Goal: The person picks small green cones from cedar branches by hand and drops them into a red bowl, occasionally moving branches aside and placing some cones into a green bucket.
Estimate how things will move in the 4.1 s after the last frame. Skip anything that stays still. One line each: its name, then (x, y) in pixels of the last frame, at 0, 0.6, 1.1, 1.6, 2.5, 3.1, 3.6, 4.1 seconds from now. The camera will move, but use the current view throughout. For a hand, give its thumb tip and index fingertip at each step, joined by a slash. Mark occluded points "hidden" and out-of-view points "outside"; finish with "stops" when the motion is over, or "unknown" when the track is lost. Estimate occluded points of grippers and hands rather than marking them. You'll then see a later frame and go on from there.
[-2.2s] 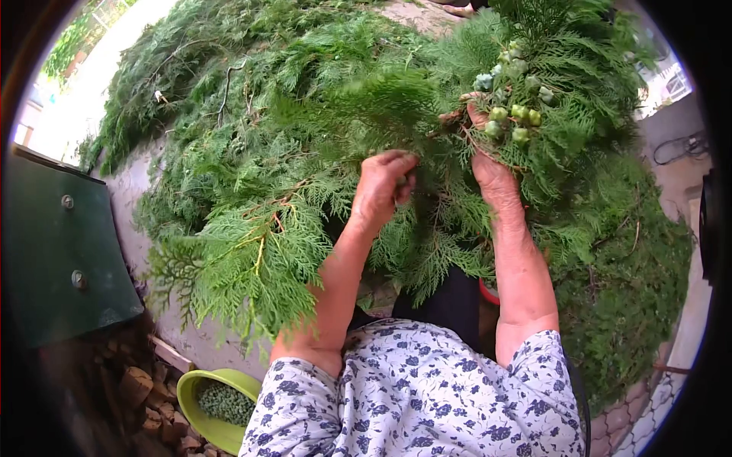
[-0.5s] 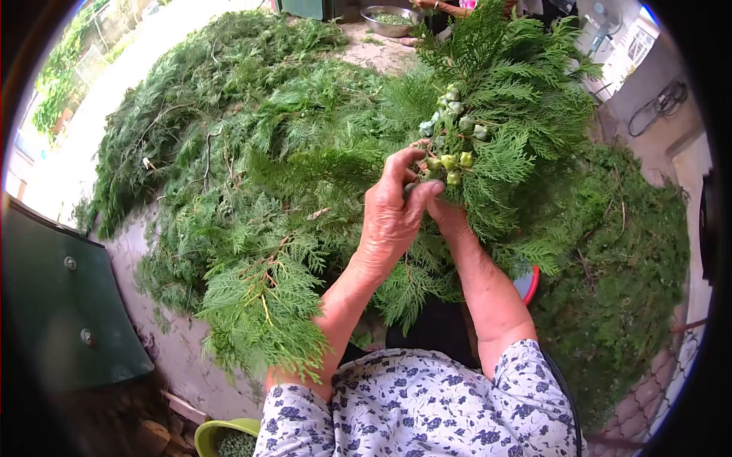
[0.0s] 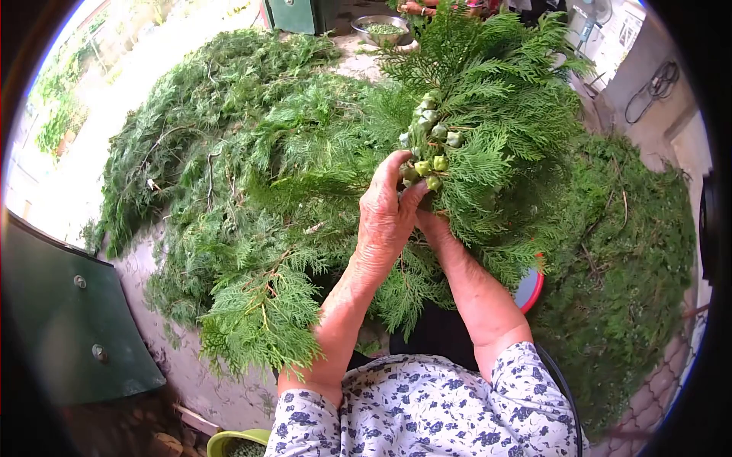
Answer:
large cedar branch: (429, 171) (440, 172) (431, 161) (443, 168) (372, 110) (317, 131) (305, 139) (325, 157)
handful of green cones: (408, 174) (416, 239) (566, 262) hidden hidden hidden hidden hidden
left hand: (418, 183)/(405, 154) (421, 217)/(425, 219) (575, 232)/(569, 247) (553, 249)/(551, 244) (337, 175)/(289, 145) (221, 160)/(212, 140) (232, 131)/(216, 125) (266, 213)/(252, 181)
right hand: (399, 186)/(405, 167) (429, 170)/(417, 163) (505, 205)/(499, 197) (447, 170)/(443, 160) (338, 160)/(337, 145) (290, 195)/(281, 171) (284, 189)/(271, 172) (294, 174)/(298, 169)

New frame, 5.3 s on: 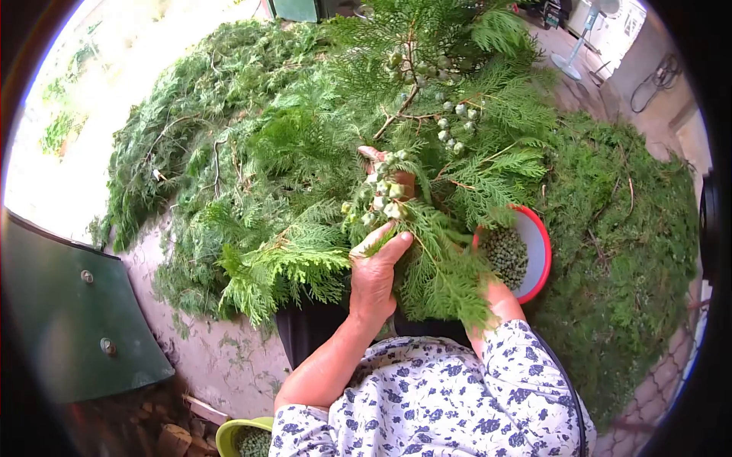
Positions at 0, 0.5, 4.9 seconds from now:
large cedar branch: (383, 154) (396, 173) (435, 202)
left hand: (407, 235)/(402, 221) (400, 246)/(393, 235) (423, 288)/(414, 271)
right hand: (373, 162)/(366, 149) (418, 174)/(406, 157) (473, 252)/(469, 242)

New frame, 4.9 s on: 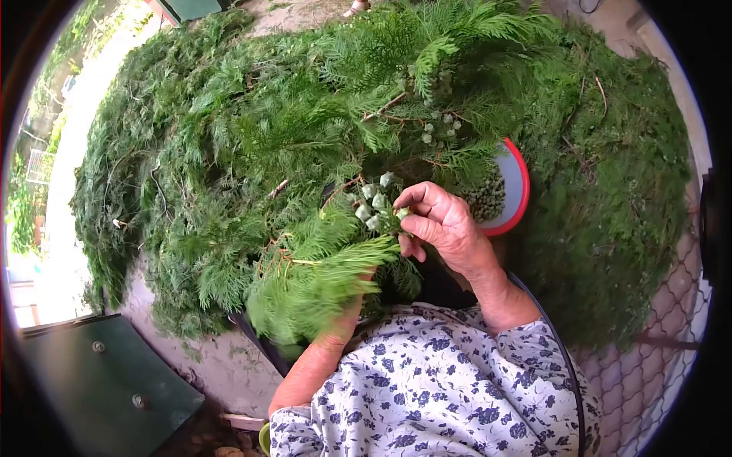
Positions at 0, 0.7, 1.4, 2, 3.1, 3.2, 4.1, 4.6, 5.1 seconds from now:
large cedar branch: (349, 166) (350, 178) (327, 186) (326, 188) (317, 191) (316, 189) (327, 188) (333, 188) (330, 193)
handful of green cones: (404, 214) hidden hidden hidden hidden hidden hidden hidden (385, 212)
right hand: (408, 215)/(402, 203) (399, 237)/(388, 231) (363, 203)/(357, 200) (384, 261)/(371, 256) (347, 181)/(344, 187) (345, 185)/(342, 188) (376, 173)/(376, 172) (367, 217)/(376, 210) (376, 221)/(372, 210)

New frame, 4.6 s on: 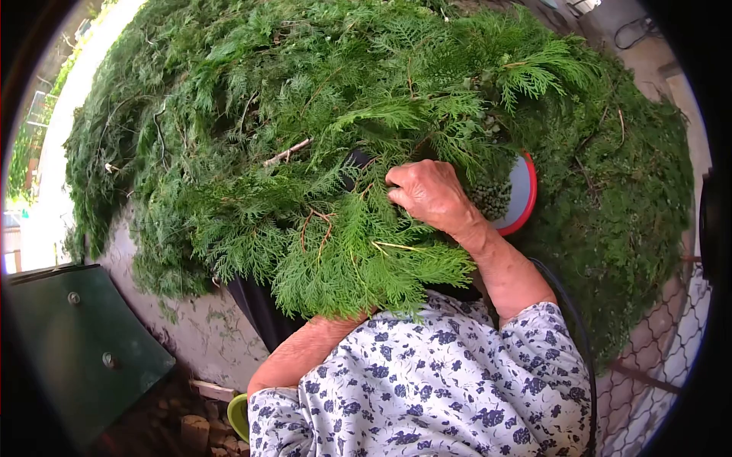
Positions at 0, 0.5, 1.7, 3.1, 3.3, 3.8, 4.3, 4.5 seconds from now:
large cedar branch: (360, 154) (362, 157) (358, 156) (361, 157) (360, 153) (366, 135) (367, 146) (367, 146)
handful of green cones: hidden (415, 189) (414, 182) (380, 266) (390, 262) (417, 178) (404, 174) (409, 191)
right hand: (392, 191)/(401, 186) (404, 197)/(401, 185) (411, 190)/(410, 175) (375, 278)/(370, 263) (381, 276)/(379, 265) (409, 187)/(411, 174) (407, 168)/(399, 170) (418, 166)/(396, 182)

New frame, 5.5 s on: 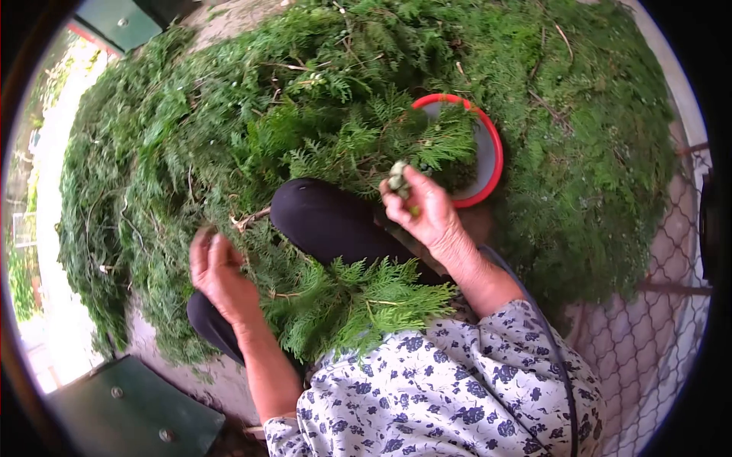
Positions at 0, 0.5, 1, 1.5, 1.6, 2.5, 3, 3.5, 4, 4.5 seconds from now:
large cedar branch: (320, 166) (320, 166) (320, 166) (301, 174) (303, 173) (261, 149) (204, 208) (222, 217) (225, 203) (213, 210)
left hand: (222, 239)/(216, 229) (318, 297)/(314, 269) (332, 307)/(314, 286) (284, 211)/(281, 201) (288, 209)/(284, 199) (176, 195)/(173, 185) (200, 258)/(186, 249) (231, 263)/(228, 259) (223, 214)/(217, 208) (201, 228)/(193, 227)
right hand: (412, 166)/(401, 175) (504, 168)/(493, 163) (479, 150)/(480, 155) (408, 176)/(408, 172) (407, 180)/(408, 176) (351, 116)/(357, 109) (234, 108)/(231, 112) (254, 117)/(251, 122) (304, 103)/(297, 104) (263, 170)/(263, 160)

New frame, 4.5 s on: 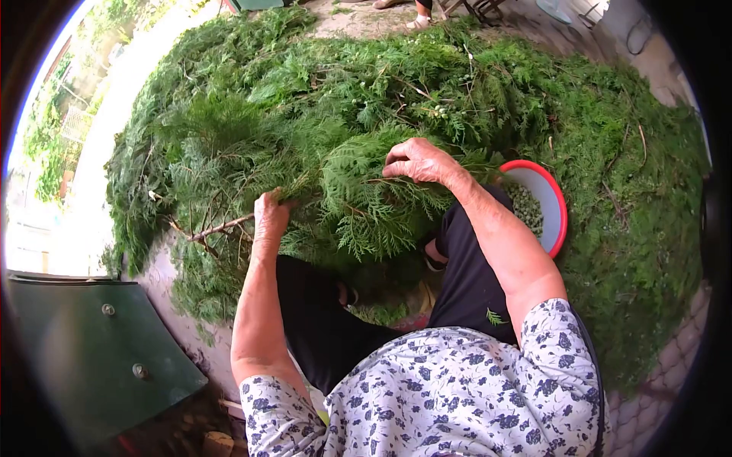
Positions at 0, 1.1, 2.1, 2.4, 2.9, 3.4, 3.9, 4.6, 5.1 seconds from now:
large cedar branch: (303, 189) (311, 167) (321, 177) (324, 168) (310, 154) (288, 149) (273, 195) (259, 207) (225, 253)
handful of green cones: hidden (471, 135) (482, 174) (514, 187) hidden hidden hidden hidden hidden
left hand: (296, 199)/(287, 194) (279, 192)/(271, 189) (305, 198)/(292, 190) (287, 188)/(277, 183) (273, 175)/(271, 182) (245, 178)/(245, 189) (246, 198)/(244, 197) (221, 226)/(214, 227) (175, 272)/(178, 266)
right hand: (389, 171)/(389, 163) (480, 127)/(472, 119) (487, 167)/(482, 162) (517, 174)/(514, 175) (555, 192)/(558, 190) (393, 190)/(400, 182) (374, 194)/(342, 145) (318, 219)/(295, 172) (286, 281)/(260, 261)

